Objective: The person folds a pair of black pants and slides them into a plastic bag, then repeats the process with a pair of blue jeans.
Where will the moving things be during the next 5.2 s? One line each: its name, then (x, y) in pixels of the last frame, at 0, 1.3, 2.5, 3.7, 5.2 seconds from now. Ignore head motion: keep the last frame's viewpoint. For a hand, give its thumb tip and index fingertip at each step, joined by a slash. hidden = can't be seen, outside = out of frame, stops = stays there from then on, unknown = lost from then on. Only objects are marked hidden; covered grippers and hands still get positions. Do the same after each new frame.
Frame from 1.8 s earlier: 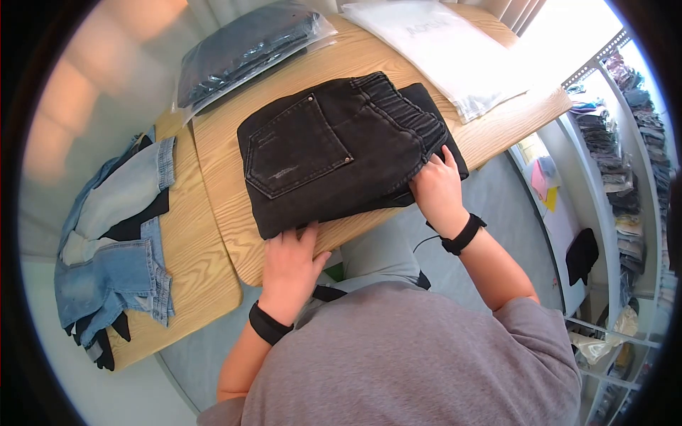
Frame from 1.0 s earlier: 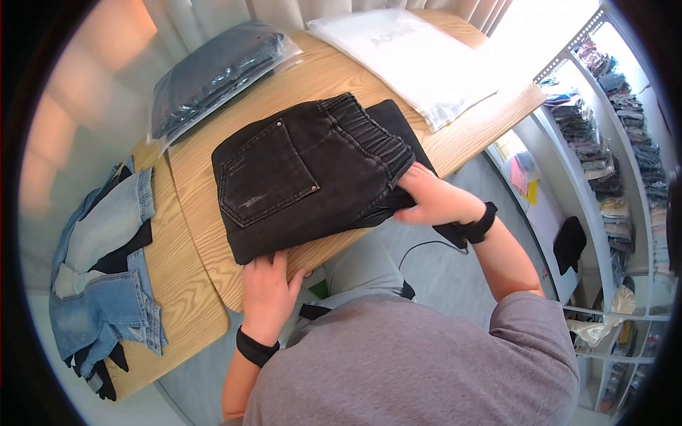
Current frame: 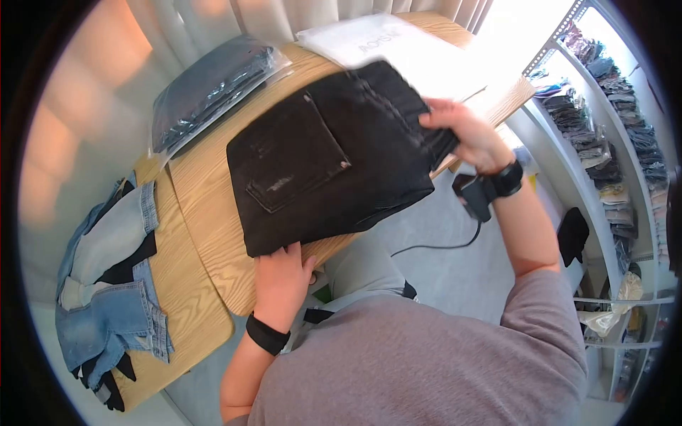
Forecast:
folded black pants: (328, 158) (279, 188) stops
clear plastic bag: (394, 48) (394, 48) (393, 52) (374, 154) (545, 244)
clear plastic bag: hidden hidden hidden (339, 141) (407, 73)
left hand: (312, 260)/(294, 234) (241, 265)/(230, 231) (242, 266)/(230, 232) (262, 143)/(268, 136) (335, 68)/(335, 66)
right hand: (420, 122)/(403, 108) (409, 113)/(417, 96) (430, 64)/(426, 70) (420, 154)/(432, 125) (583, 259)/(581, 249)

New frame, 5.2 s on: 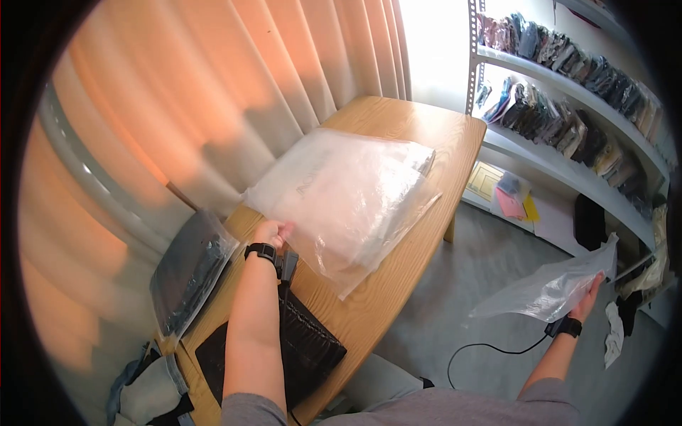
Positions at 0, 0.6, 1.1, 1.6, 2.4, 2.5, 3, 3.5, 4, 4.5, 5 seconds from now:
folded black pants: (293, 351) (293, 351) (293, 351) (293, 351) (293, 351) (293, 351) (273, 346) (274, 349) (299, 341) (295, 339) (299, 345)
clear plastic bag: (554, 288) (526, 294) (257, 311) (134, 388) (194, 412) stops
clear plastic bag: (341, 208) (320, 197) stops
left hand: (282, 223)/(282, 218) (218, 206)/(220, 208) (115, 380)/(120, 368) outside outside outside outside outside outside outside outside
right hand: (599, 278)/(594, 267) (611, 244)/(596, 241) (43, 291)/(52, 319) unknown

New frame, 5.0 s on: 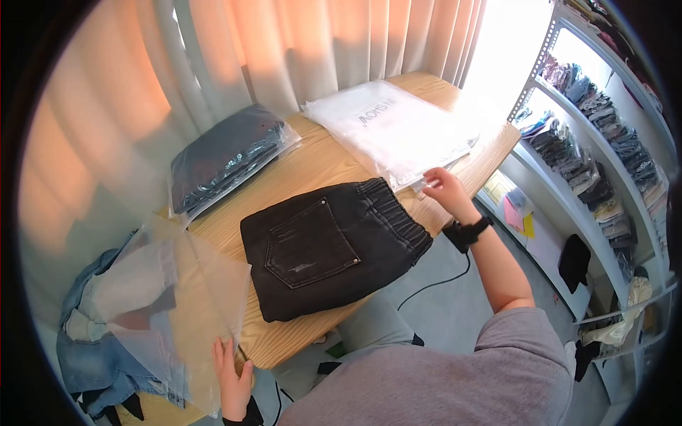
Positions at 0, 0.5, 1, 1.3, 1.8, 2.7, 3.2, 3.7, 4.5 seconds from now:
folded black pants: (330, 247) (330, 247) (329, 241) (335, 246) (348, 252) (357, 269) (304, 331) (267, 347) (252, 349)
clear plastic bag: (181, 304) (181, 304) (181, 304) (180, 310) (179, 305) (185, 300) (172, 298) (162, 309) (149, 302)
left hand: (249, 366)/(230, 341) (246, 363)/(227, 343) (267, 298)/(256, 283) (224, 365)/(213, 354) (220, 368)/(216, 371) (233, 362)/(220, 345) (200, 359)/(194, 344) (199, 380)/(197, 360) (192, 300)/(206, 274)
right hand: (423, 190)/(424, 179) (410, 188)/(411, 162) (396, 231)/(388, 233) (412, 240)/(399, 240) (426, 267)/(412, 251) (434, 276)/(407, 251) (352, 290)/(333, 288) (290, 313)/(279, 313) (267, 319)/(245, 307)

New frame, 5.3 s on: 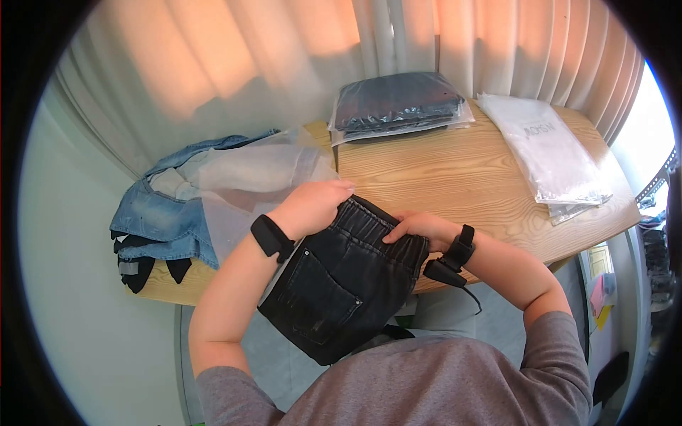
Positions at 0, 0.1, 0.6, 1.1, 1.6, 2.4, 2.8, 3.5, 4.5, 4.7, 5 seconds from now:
folded black pants: (341, 277) (339, 280) (343, 277) (323, 275) (327, 266) (315, 262) (304, 249) (303, 244) (308, 265) (309, 273) (308, 276)
clear plastic bag: (266, 186) (267, 188) (278, 193) (275, 204) (271, 205) (255, 212) (249, 213) (245, 222) (248, 232) (248, 238) (241, 235)
left hand: (329, 201)/(352, 191) (334, 203)/(352, 194) (320, 232)/(337, 214) (245, 283)/(230, 270) (252, 277)/(264, 275) (250, 284)/(270, 291) (250, 284)/(260, 291) (299, 298)/(308, 307) (275, 326)/(283, 325) (273, 335)/(277, 329) (277, 349)/(295, 336)
right hand: (385, 240)/(373, 233) (381, 240)/(370, 235) (379, 237)/(367, 232) (384, 235)/(371, 228) (416, 194)/(395, 209) (353, 254)/(337, 259) (351, 231)/(331, 234) (348, 222)/(321, 225) (347, 270)/(345, 277) (357, 216)/(368, 215) (331, 217)/(333, 209)

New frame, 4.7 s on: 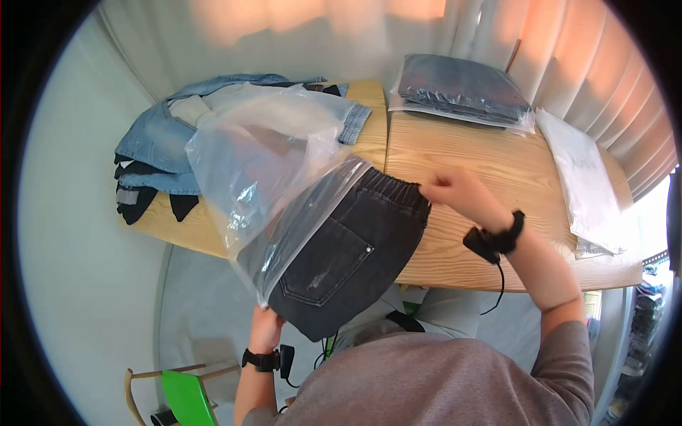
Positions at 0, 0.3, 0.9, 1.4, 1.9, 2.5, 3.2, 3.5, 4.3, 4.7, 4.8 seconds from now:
folded black pants: (336, 240) (338, 245) (313, 256) (327, 251) (316, 251) (366, 234) (371, 221) (374, 213) (367, 203) (379, 212) (379, 207)
clear plastic bag: (275, 186) (271, 182) (283, 174) (280, 173) (305, 179) (325, 176) (336, 159) (333, 170) (324, 189) (327, 172) (328, 170)
left hand: (281, 301)/(286, 295) (287, 321)/(308, 308) (248, 323)/(259, 299) (323, 306)/(336, 272) (307, 293)/(309, 269) (399, 271)/(411, 263) (287, 240)/(295, 255) (311, 256)/(317, 268) (417, 241)/(398, 230) (440, 186)/(434, 177) (444, 177)/(439, 173)
right hand: (421, 194)/(427, 196) (384, 186)/(382, 178) (361, 193)/(357, 196) (376, 183)/(367, 196) (408, 230)/(408, 244) (451, 226)/(436, 223) (422, 233)/(407, 229) (423, 217)/(409, 213) (405, 232)/(394, 228) (430, 213)/(413, 208) (426, 212)/(411, 207)

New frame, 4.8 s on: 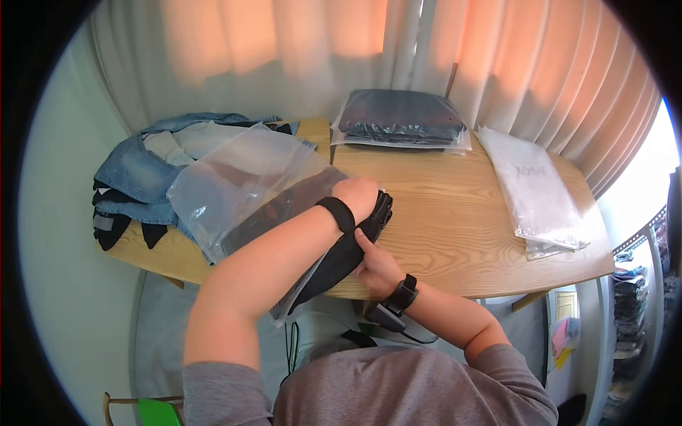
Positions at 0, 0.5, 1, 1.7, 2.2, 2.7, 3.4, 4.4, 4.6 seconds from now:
folded black pants: (314, 229) (310, 216) (352, 252) (329, 240) (429, 268) (410, 209) (411, 209) (406, 223) (409, 223)
clear plastic bag: (272, 199) (310, 205) (346, 244) (336, 263) (430, 287) (411, 274) (406, 277) (410, 262) (408, 255)
left hand: (371, 198)/(369, 195) (431, 225)/(421, 229) (313, 312)/(298, 307) (314, 366)/(308, 369) (356, 375)/(343, 372) (333, 377)/(321, 375) (273, 317)/(276, 310) (326, 284)/(330, 279) (312, 252)/(315, 263)
right hand: (357, 231)/(345, 228) (361, 234)/(345, 228) (410, 262)/(395, 259) (381, 249)/(357, 242) (461, 288)/(455, 275) (447, 212)/(427, 215) (519, 339)/(529, 319) (483, 283)/(478, 276) (492, 271)/(485, 271)

